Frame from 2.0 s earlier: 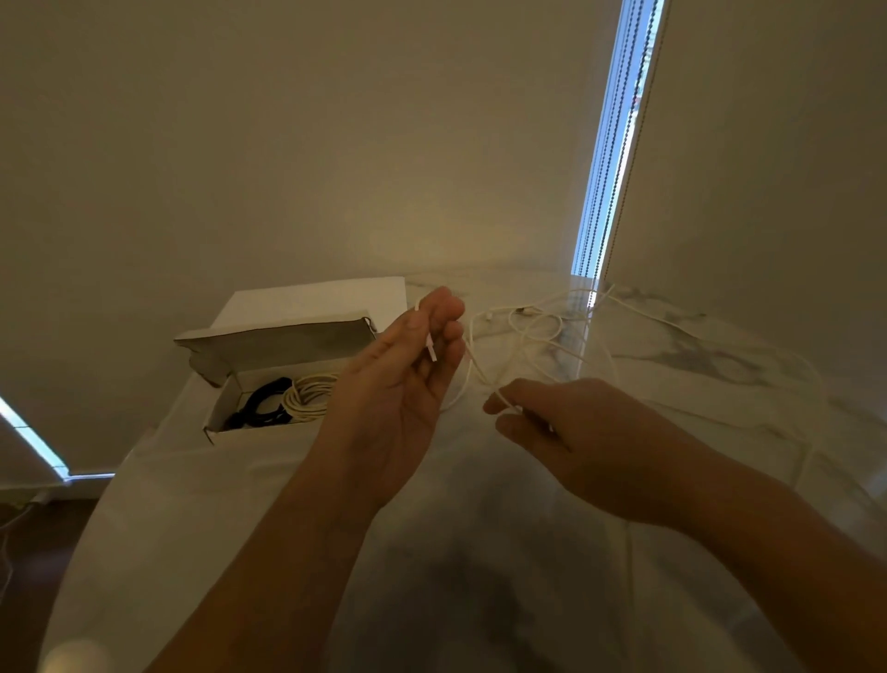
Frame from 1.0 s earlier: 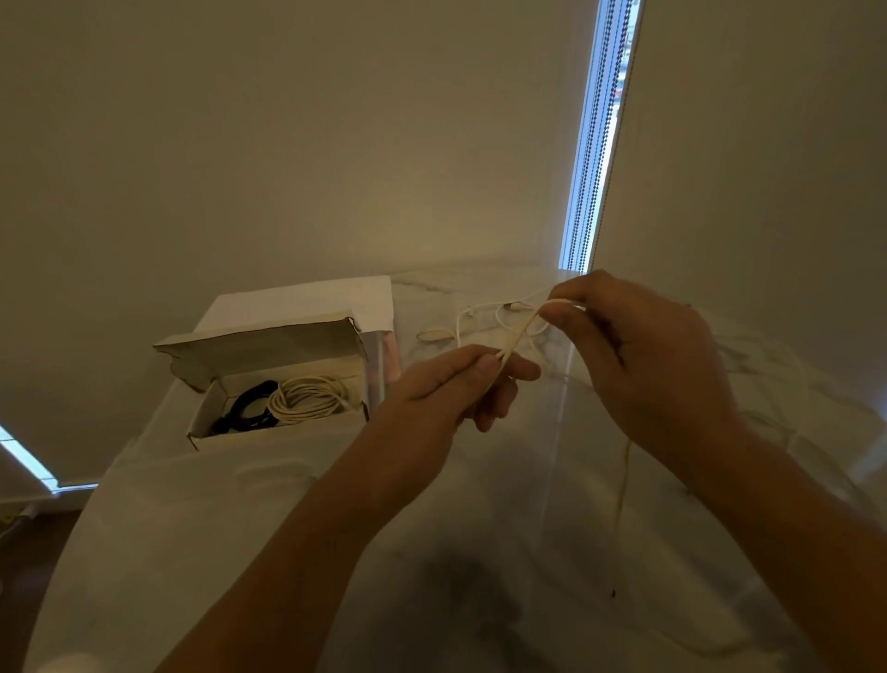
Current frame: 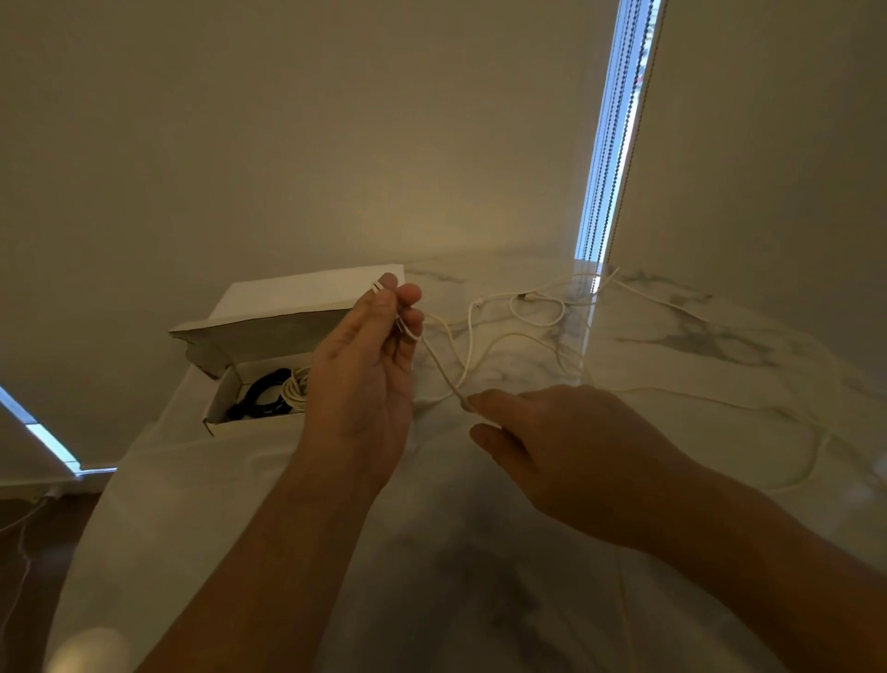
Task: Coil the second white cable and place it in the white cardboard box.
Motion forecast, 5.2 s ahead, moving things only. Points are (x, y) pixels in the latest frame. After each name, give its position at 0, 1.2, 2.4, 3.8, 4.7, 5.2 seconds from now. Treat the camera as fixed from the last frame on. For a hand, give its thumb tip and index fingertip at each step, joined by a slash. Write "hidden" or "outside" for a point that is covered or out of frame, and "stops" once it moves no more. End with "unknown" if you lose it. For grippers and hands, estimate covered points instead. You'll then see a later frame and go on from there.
off-white cable: (413, 334) (495, 360) (391, 317) (452, 336) (490, 351) (516, 350)
left hand: (386, 300)/(401, 284) (479, 344)/(531, 363) (355, 291)/(379, 273) (436, 300)/(483, 299) (485, 345)/(508, 366) (515, 349)/(525, 392)
right hand: (471, 422)/(450, 391) (546, 325)/(538, 326) (500, 390)/(472, 372) (541, 333)/(517, 339) (515, 367)/(524, 373) (564, 328)/(533, 314)

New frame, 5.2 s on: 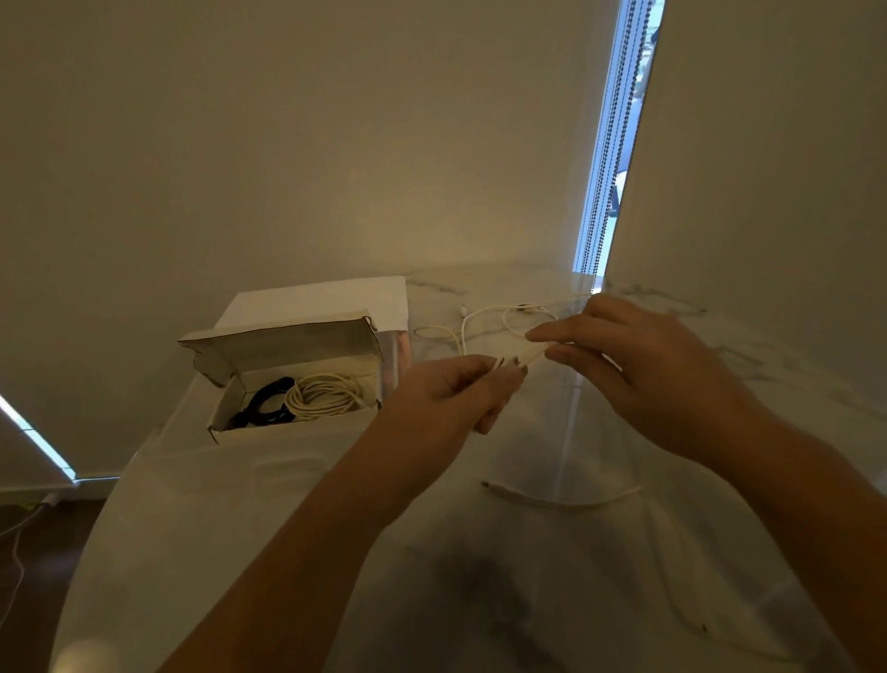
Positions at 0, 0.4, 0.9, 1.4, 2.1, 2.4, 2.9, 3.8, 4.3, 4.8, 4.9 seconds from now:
off-white cable: (513, 364) (510, 367) (459, 354) (439, 328) (429, 337) (479, 366) (513, 363) (446, 358) (429, 352) (476, 363) (482, 364)
left hand: (512, 363)/(522, 404) (502, 369)/(528, 386) (441, 318)/(494, 320) (409, 308)/(460, 293) (423, 320)/(443, 308) (484, 363)/(496, 372) (518, 360)/(534, 387) (419, 316)/(462, 321) (398, 318)/(428, 318) (470, 349)/(506, 344) (486, 348)/(519, 353)
right hand: (559, 343)/(529, 328) (558, 340)/(545, 343) (531, 357)/(515, 368) (504, 387)/(485, 361) (459, 452)/(441, 420) (496, 410)/(494, 412) (548, 340)/(529, 333) (490, 399)/(473, 349) (450, 463)/(438, 426) (494, 423)/(488, 426) (495, 407)/(489, 405)

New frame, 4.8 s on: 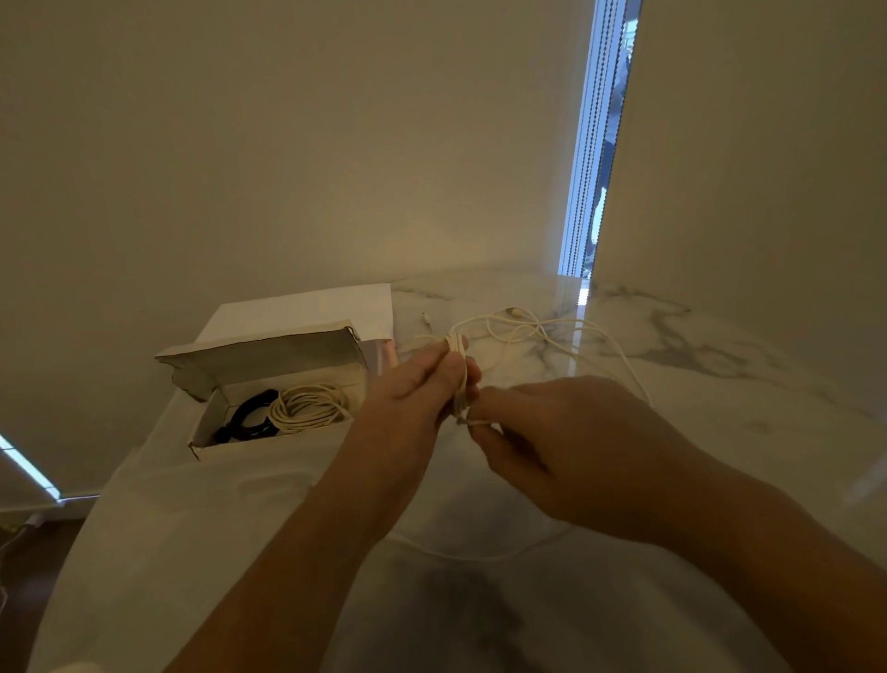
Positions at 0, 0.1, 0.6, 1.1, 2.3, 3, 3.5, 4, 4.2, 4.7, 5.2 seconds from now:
off-white cable: (459, 372) (464, 373) (491, 403) (475, 396) (404, 358) (471, 436) (467, 388) (464, 389) (427, 358) (419, 355) (441, 365)
left hand: (453, 357)/(488, 352) (468, 357)/(501, 360) (479, 381)/(520, 399) (470, 361)/(506, 371) (385, 327)/(406, 316) (502, 383)/(511, 427) (470, 353)/(499, 367) (458, 342)/(492, 357) (412, 314)/(453, 317) (397, 326)/(435, 315) (434, 345)/(459, 336)
right hand: (476, 433)/(472, 435) (477, 416)/(472, 414) (524, 359)/(525, 356) (534, 343)/(536, 350) (450, 466)/(464, 460) (510, 400)/(514, 394) (513, 397)/(505, 368) (526, 365)/(524, 381) (536, 377)/(530, 396) (487, 444)/(464, 411) (466, 466)/(437, 435)

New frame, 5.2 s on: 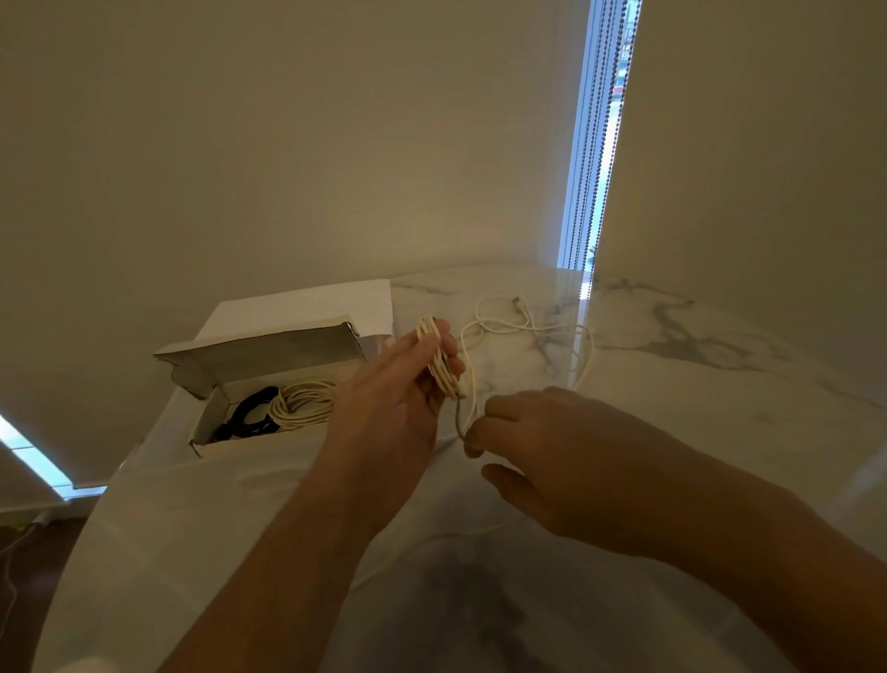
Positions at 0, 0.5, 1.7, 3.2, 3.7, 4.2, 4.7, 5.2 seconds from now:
off-white cable: (439, 359) (463, 411) (456, 379) (451, 376) (430, 372) (417, 352) (403, 330) (426, 362)
left hand: (432, 339)/(457, 330) (467, 385)/(493, 410) (458, 344)/(486, 359) (437, 341)/(474, 350) (415, 329)/(454, 338) (404, 331)/(429, 320) (380, 310)/(412, 299) (428, 343)/(451, 340)
right hand: (466, 460)/(437, 430) (497, 425)/(490, 423) (547, 372)/(534, 358) (533, 319)/(514, 348) (502, 373)/(477, 371) (484, 400)/(499, 411) (485, 407)/(487, 419) (469, 434)/(468, 436)

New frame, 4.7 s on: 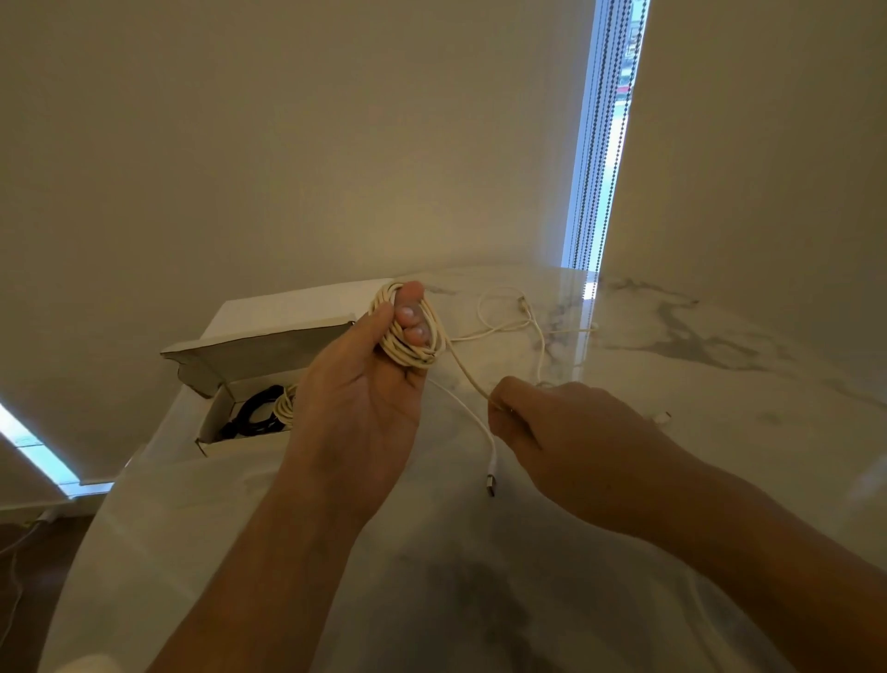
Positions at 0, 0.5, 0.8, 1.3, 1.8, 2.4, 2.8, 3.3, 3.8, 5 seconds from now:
off-white cable: (409, 329) (432, 361) (463, 409) (478, 419) (475, 397) (456, 366) (417, 346) (396, 340) (452, 374) (500, 400)
left hand: (387, 308)/(418, 298) (434, 342)/(457, 339) (471, 376)/(497, 409) (504, 392)/(512, 419) (485, 364)/(513, 384) (439, 324)/(496, 340) (397, 314)/(436, 311) (379, 313)/(395, 303) (464, 367)/(477, 362) (500, 404)/(531, 392)
right hand: (492, 406)/(493, 419) (476, 433)/(475, 435) (484, 417)/(488, 414) (513, 386)/(522, 377) (525, 359)/(527, 355) (539, 343)/(549, 351) (525, 390)/(524, 402) (442, 481)/(454, 465) (481, 459)/(508, 477) (502, 369)/(498, 377)

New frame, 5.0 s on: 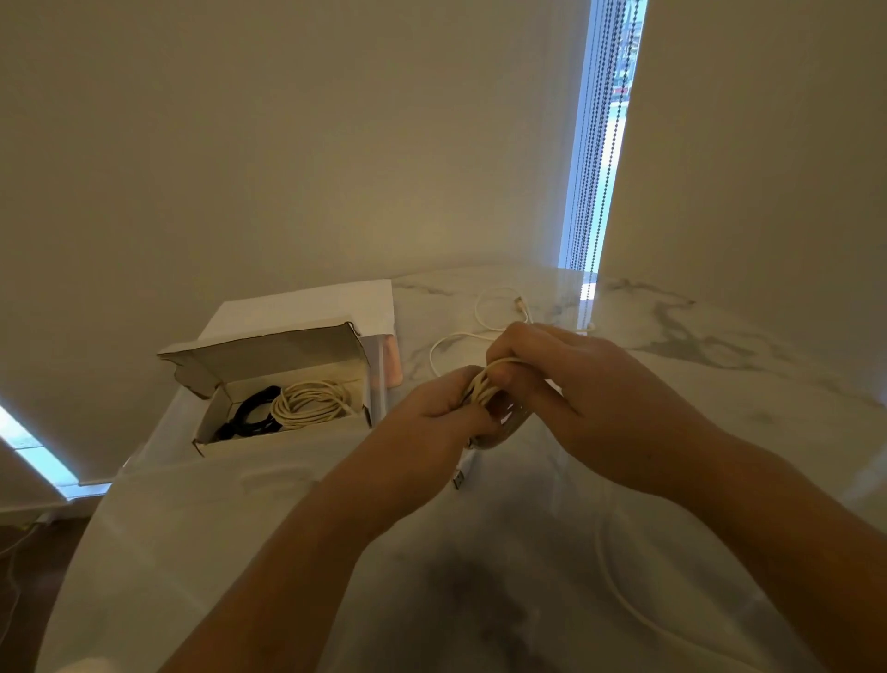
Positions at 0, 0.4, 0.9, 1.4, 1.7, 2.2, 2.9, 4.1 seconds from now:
off-white cable: (495, 400) (490, 395) (500, 409) (490, 397) (478, 394) (474, 394) (517, 416) (483, 390)
left hand: (494, 404)/(525, 392) (479, 381)/(495, 370) (488, 390)/(510, 364) (478, 384)/(476, 367) (467, 381)/(468, 367) (466, 379)/(470, 363) (509, 405)/(488, 377) (477, 374)/(455, 350)
right hand: (496, 369)/(492, 377) (510, 346)/(504, 357) (517, 345)/(511, 354) (541, 336)/(537, 344) (525, 371)/(530, 346) (559, 344)/(542, 339) (534, 355)/(522, 355) (489, 409)/(484, 358)

